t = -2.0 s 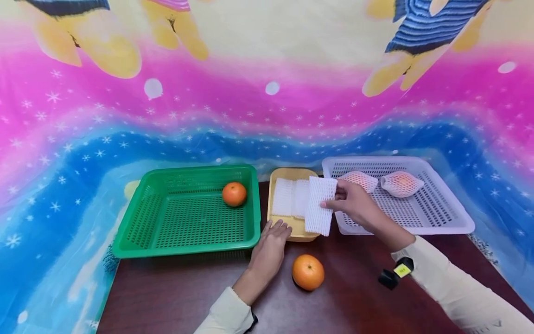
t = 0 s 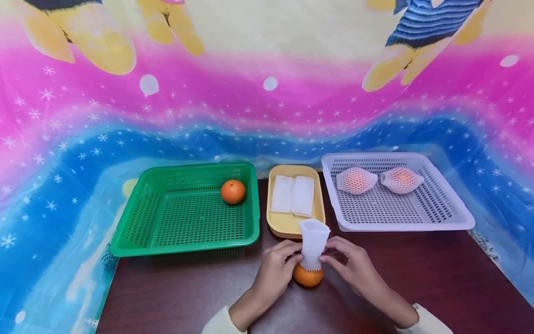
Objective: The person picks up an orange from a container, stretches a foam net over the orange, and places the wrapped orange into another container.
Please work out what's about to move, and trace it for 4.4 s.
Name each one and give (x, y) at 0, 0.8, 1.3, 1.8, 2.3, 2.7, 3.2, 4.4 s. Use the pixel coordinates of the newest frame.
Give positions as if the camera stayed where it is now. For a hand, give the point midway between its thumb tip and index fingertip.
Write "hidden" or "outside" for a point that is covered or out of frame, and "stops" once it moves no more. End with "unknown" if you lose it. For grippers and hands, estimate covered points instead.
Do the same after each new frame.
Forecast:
white foam net: (313, 244) (315, 265) (312, 265) (313, 264) (311, 268) stops
left hand: (308, 253) (308, 261) (306, 262) (310, 267) (309, 266) (306, 269) (309, 266) (307, 260)
right hand: (323, 257) (322, 267) (322, 266) (320, 268) (317, 270) (317, 271) (317, 267) (319, 265)

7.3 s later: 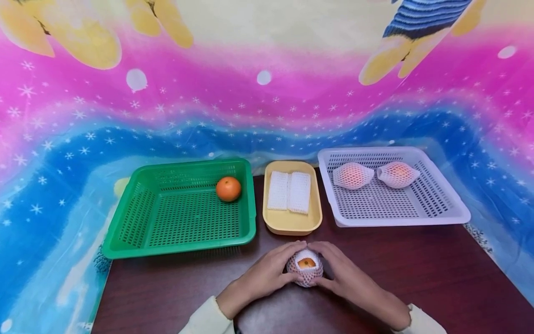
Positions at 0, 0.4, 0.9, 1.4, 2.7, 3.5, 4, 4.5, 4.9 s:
orange: (305, 269) (306, 269) (305, 269) (306, 264) (303, 238) (300, 233) (303, 234) (311, 232) (337, 201)
white foam net: (305, 268) (306, 269) (305, 269) (306, 264) (303, 239) (300, 236) (303, 235) (311, 232) (337, 201)
left hand: (308, 262) (307, 263) (305, 263) (306, 261) (299, 229) (294, 226) (298, 226) (306, 228) (320, 223)
right hand: (313, 264) (312, 265) (311, 265) (313, 263) (315, 235) (312, 226) (311, 230) (318, 228) (344, 200)

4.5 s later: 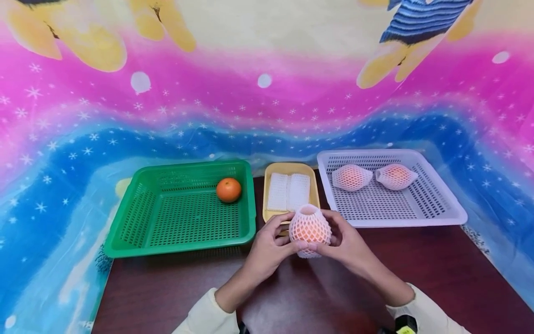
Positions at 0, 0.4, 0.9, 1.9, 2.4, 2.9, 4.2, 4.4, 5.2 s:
orange: (310, 231) (336, 201) (360, 182) (359, 199) stops
white foam net: (310, 231) (336, 201) (359, 182) (358, 199) stops
left hand: (305, 227) (319, 223) (356, 222) (353, 220) (353, 219) (353, 220) (165, 244) (137, 248) (128, 248)
right hand: (317, 228) (342, 201) (364, 184) (362, 200) (360, 203) (358, 201) (234, 171) (225, 179) (220, 192)

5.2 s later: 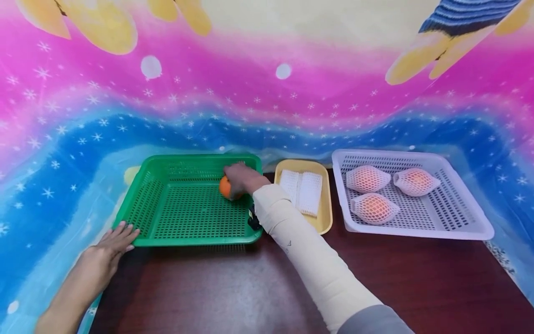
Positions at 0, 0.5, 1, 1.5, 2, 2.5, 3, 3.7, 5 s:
orange: (231, 186) (222, 174) (260, 171) (317, 222) (315, 271) (311, 288) stops
left hand: (133, 240) (134, 240) (134, 240) (136, 240) (136, 242) (136, 242) (138, 240) (165, 237) (288, 235)
right hand: (229, 188) (221, 174) (259, 171) (318, 222) (314, 273) (309, 293) (307, 288) (311, 247) (313, 189)

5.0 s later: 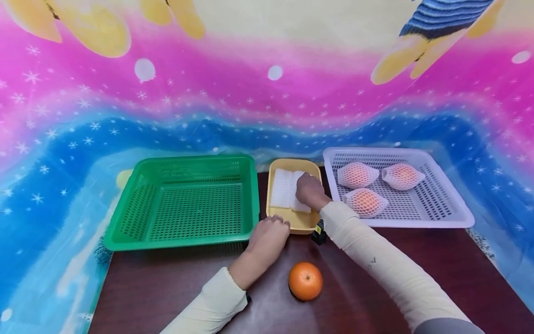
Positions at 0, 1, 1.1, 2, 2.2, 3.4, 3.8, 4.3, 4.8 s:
white foam net: (301, 192) (301, 192) (301, 192) (295, 187) (303, 188) (316, 247) (313, 254) (313, 266) (314, 272)
left hand: (283, 232) (284, 234) (284, 234) (285, 234) (285, 235) (299, 256) (299, 263) (302, 272) (303, 274)
right hand: (306, 187) (305, 184) (305, 182) (297, 185) (304, 185) (320, 252) (322, 266) (322, 275) (317, 277)

